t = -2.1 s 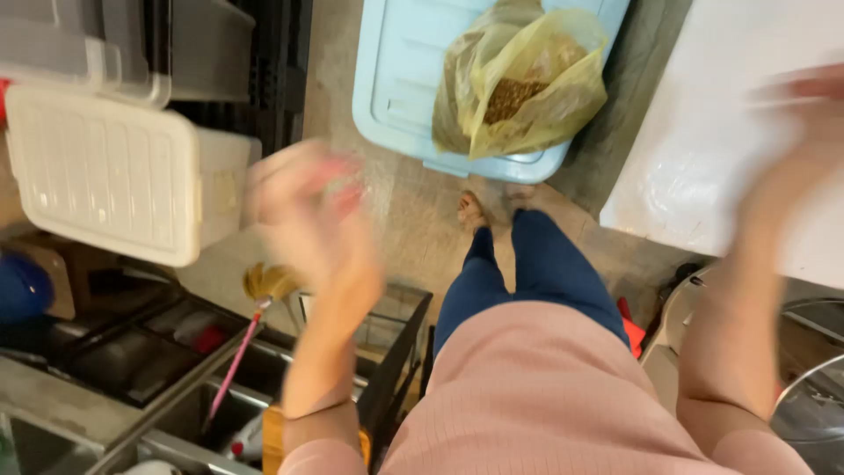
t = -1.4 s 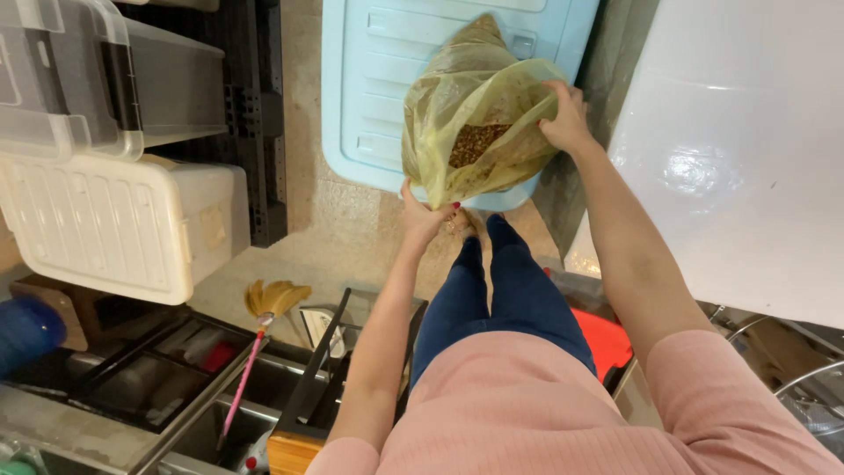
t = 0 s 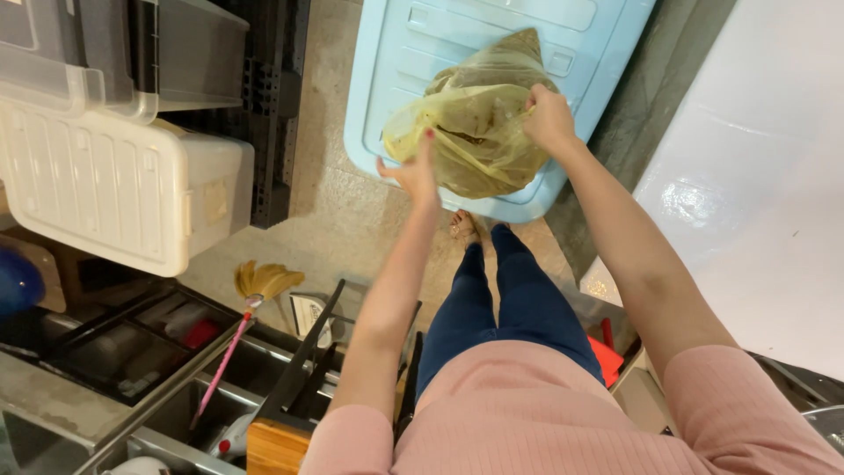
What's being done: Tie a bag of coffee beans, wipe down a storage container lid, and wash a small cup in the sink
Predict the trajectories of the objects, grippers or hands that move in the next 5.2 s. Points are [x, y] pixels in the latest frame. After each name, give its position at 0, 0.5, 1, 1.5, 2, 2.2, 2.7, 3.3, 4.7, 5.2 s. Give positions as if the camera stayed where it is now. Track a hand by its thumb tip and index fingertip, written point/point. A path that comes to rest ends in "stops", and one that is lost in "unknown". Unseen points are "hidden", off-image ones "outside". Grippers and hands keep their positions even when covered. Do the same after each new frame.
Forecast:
yellow plastic bag of coffee beans: [475, 125] [469, 108] [476, 131] [477, 147] [415, 185] [410, 201] [393, 208] [414, 179] [344, 139] [357, 163]
left hand: [433, 132]/[382, 160] [479, 161]/[447, 157] [477, 172]/[411, 179] [379, 140]/[391, 131] [332, 150]/[344, 153] [332, 155]/[340, 159] [325, 137]/[336, 147] [392, 144]/[398, 143] [184, 63]/[208, 67] [256, 111]/[272, 115]
right hand: [537, 119]/[532, 112] [520, 122]/[521, 120] [525, 159]/[523, 131] [565, 148]/[582, 117] [522, 137]/[546, 131] [516, 162]/[537, 159] [500, 196]/[488, 192] [442, 182]/[441, 167] [486, 111]/[485, 116] [502, 134]/[487, 138]

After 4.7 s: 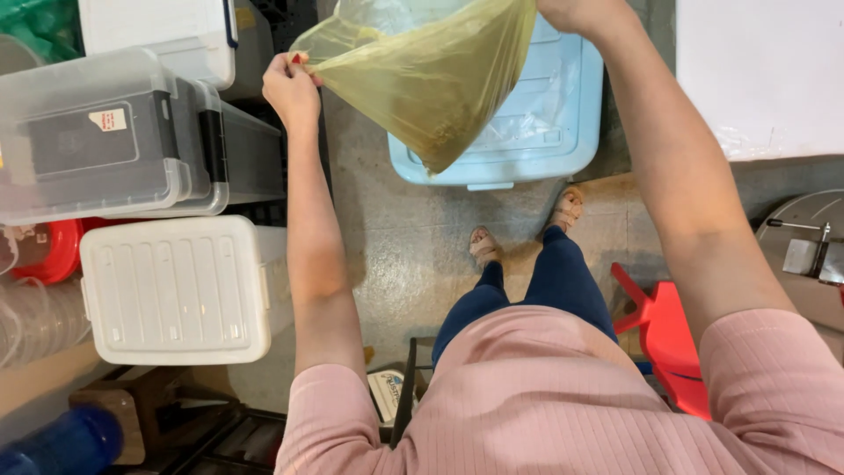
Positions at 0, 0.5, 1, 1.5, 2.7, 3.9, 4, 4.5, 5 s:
yellow plastic bag of coffee beans: [429, 73] [436, 114] [448, 115] [448, 121] [452, 134] [437, 118] [435, 120] [445, 116] [450, 120]
left hand: [290, 62]/[308, 60] [342, 100]/[355, 101] [353, 114]/[359, 114] [422, 172]/[397, 131] [417, 188]/[409, 192] [460, 131]/[453, 83] [451, 122]/[448, 83] [420, 92]/[445, 89] [439, 96]/[442, 101]
right hand: [536, 6]/[535, 15] [544, 55]/[531, 67] [506, 89]/[526, 44] [498, 93]/[500, 90] [496, 116]/[503, 112] [456, 106]/[458, 111] [454, 95]/[458, 90] [494, 87]/[496, 80] [494, 99]/[493, 97]

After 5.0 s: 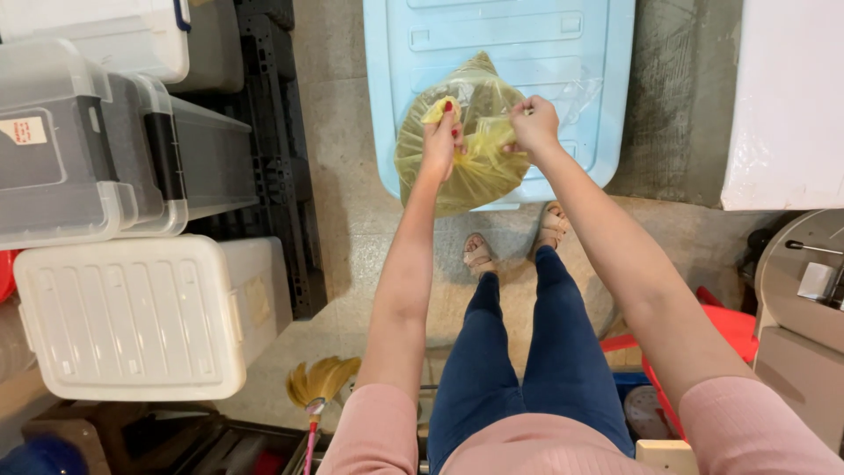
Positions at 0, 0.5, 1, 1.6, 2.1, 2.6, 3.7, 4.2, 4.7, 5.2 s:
left hand: [452, 110]/[455, 116] [503, 166]/[482, 98] [482, 123]/[485, 128] [480, 126]/[478, 128] [470, 144]/[467, 137] [472, 139]/[473, 137] [484, 158]/[490, 122] [466, 134]/[466, 116] [474, 156]/[474, 148] [470, 128]/[467, 132]
right hand: [515, 114]/[515, 113] [486, 130]/[476, 118] [478, 117]/[476, 115] [478, 126]/[481, 120] [476, 139]/[469, 140] [477, 122]/[475, 114] [481, 137]/[472, 136] [486, 124]/[488, 132] [494, 138]/[480, 119] [466, 122]/[455, 119]

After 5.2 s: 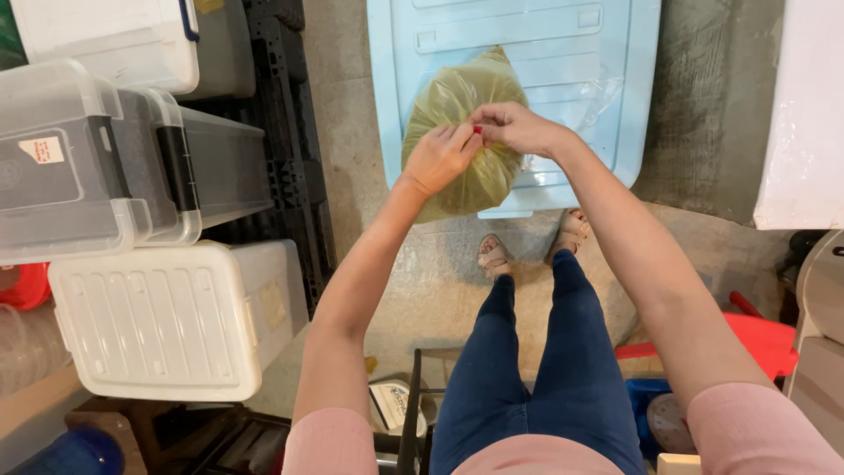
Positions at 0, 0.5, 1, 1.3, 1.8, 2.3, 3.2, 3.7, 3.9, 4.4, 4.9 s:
yellow plastic bag of coffee beans: [464, 137] [462, 136] [458, 134] [462, 138] [474, 137] [476, 135] [470, 146] [457, 151] [452, 152] stops
clear plastic strip: [589, 106] [589, 106] [589, 106] [589, 106] [589, 106] [594, 101] [566, 167] [509, 152] [497, 152] [473, 146] [486, 146]
left hand: [477, 137]/[474, 141] [471, 148]/[468, 150] [455, 150]/[457, 149] [455, 179]/[457, 183] [493, 159]/[480, 143] [496, 169]/[472, 148] [486, 203]/[474, 189] [471, 155]/[468, 144] [470, 143]/[476, 145] [472, 135]/[478, 144] [477, 148]/[478, 149]
right hand: [474, 131]/[462, 128] [482, 151]/[488, 142] [491, 123]/[496, 116] [506, 110]/[506, 115] [559, 148]/[549, 132] [544, 146]/[541, 141] [565, 162]/[571, 160] [499, 140]/[503, 139] [483, 137]/[483, 142] [474, 142]/[479, 137] [484, 141]/[474, 150]

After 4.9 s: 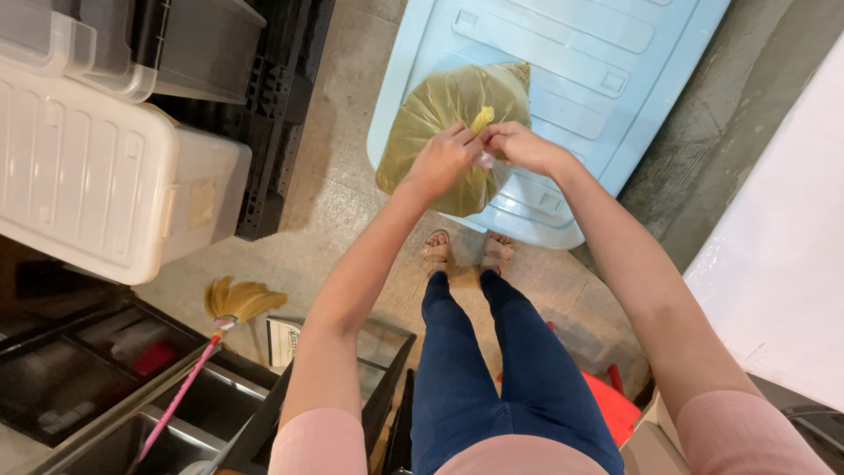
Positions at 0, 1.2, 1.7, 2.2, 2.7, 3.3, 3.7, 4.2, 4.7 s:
yellow plastic bag of coffee beans: [454, 137] [452, 139] [452, 138] [445, 134] [443, 132] [441, 133] [437, 134] [446, 137] [451, 142]
clear plastic strip: [487, 157] [486, 159] [482, 158] [470, 166] [461, 155] [443, 142] [441, 134] [462, 136] [444, 124]
left hand: [477, 150]/[477, 151] [482, 145]/[487, 148] [474, 143]/[480, 141] [466, 147]/[470, 147] [459, 131]/[455, 136] [444, 139]/[443, 144] [446, 138]/[443, 146] [477, 159]/[453, 137] [450, 157]/[452, 141]
right hand: [485, 148]/[473, 151] [484, 139]/[481, 137] [480, 145]/[481, 158] [471, 145]/[458, 145] [471, 129]/[447, 130] [458, 134]/[456, 131] [464, 132]/[468, 124] [490, 124]/[488, 112] [516, 179]/[518, 169]

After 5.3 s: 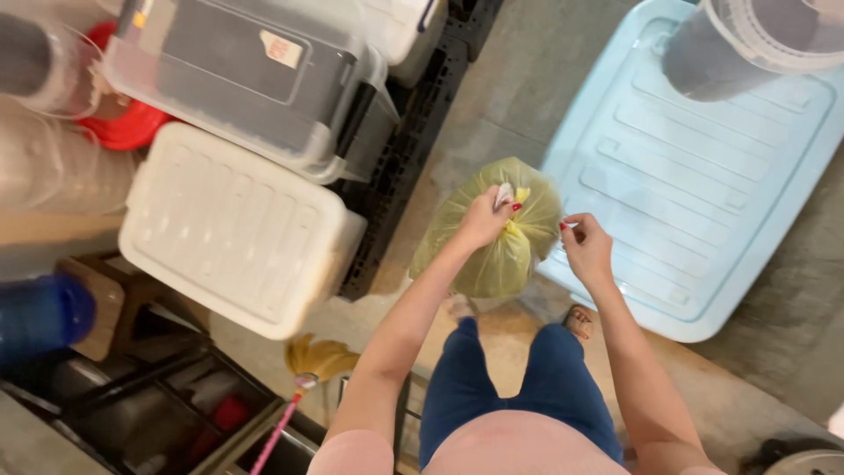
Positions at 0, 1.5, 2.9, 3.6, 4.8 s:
yellow plastic bag of coffee beans: [491, 230] outside outside outside hidden
clear plastic strip: [504, 197] outside outside outside hidden
left hand: [512, 206]/[504, 203] outside outside outside unknown
right hand: [566, 227]/[566, 221] outside outside outside unknown

